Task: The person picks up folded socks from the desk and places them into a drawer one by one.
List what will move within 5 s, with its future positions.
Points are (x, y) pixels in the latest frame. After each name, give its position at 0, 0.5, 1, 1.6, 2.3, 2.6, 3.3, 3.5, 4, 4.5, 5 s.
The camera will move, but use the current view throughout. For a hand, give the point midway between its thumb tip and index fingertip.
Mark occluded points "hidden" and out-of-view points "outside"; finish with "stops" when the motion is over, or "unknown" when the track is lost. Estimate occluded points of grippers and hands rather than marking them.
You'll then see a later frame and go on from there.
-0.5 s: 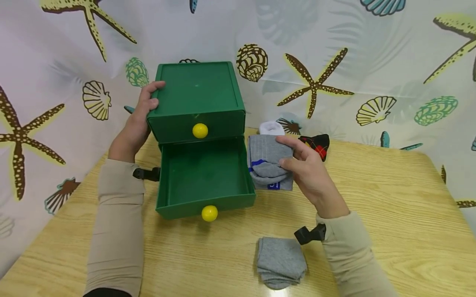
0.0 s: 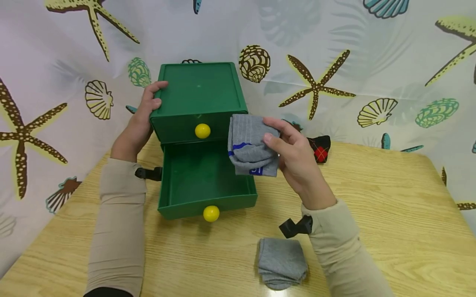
folded grey socks with blue markings: (252, 145) (219, 160) (196, 177) (188, 179) stops
folded plain grey socks: (282, 262) (282, 262) (282, 262) (282, 262) (282, 262) (282, 262) (280, 263) (287, 229) (288, 212) (285, 214) (298, 175)
right hand: (249, 131) (216, 146) (194, 162) (189, 168) (203, 165) (245, 196) (255, 225) (264, 202) (270, 195) (267, 197) (282, 164)

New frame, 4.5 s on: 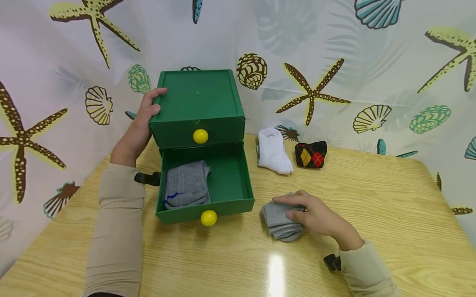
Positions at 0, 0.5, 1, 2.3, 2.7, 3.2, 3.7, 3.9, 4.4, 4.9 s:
folded plain grey socks: (282, 219) (294, 179) (245, 165) (215, 182) (211, 185) (225, 175) (225, 175) (225, 175) (225, 175) hidden
green drawer with yellow knob: (206, 206) (206, 206) (206, 206) (206, 206) (206, 206) (206, 206) (208, 201) (207, 194) (203, 171) (203, 153)
right hand: (265, 202) (279, 168) (237, 154) (209, 165) (202, 178) (206, 217) (200, 207) (198, 199) (194, 175) (197, 160)

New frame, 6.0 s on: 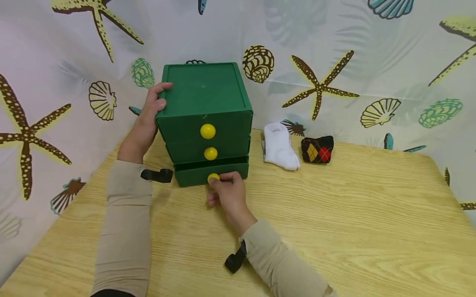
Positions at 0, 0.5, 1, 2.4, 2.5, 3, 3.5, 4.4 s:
green drawer with yellow knob: (212, 172) (213, 182) (214, 197) (221, 201) stops
right hand: (206, 175) (207, 186) (210, 204) (312, 157) (312, 153) (301, 156) (308, 153) (310, 142)

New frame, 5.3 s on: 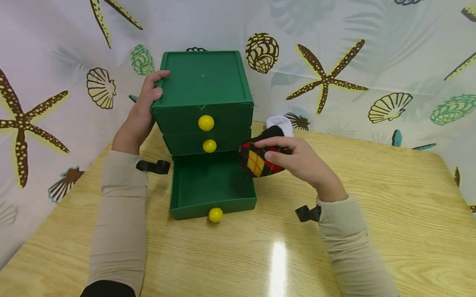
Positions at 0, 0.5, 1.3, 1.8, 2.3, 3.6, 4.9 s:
black, red and yellow argyle socks: (261, 156) (210, 185) (196, 191) stops
folded white socks: (280, 125) (280, 125) (280, 125) (280, 125) (286, 138) (293, 149) (226, 171)
right hand: (247, 150) (202, 175) (196, 176) (261, 140) (274, 146) (271, 145) (220, 165)

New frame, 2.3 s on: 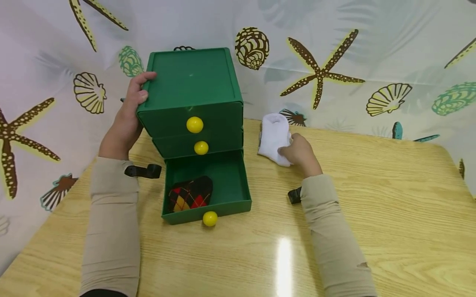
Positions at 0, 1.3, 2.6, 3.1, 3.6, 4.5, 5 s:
folded white socks: (274, 139) (279, 151) (210, 177) (208, 168) (198, 180) stops
green drawer with yellow knob: (208, 207) (208, 207) (208, 207) (208, 207) (208, 207) (208, 207) (196, 210)
right hand: (270, 144) (265, 143) (213, 167) (213, 183) (193, 197) (204, 213) (198, 204)

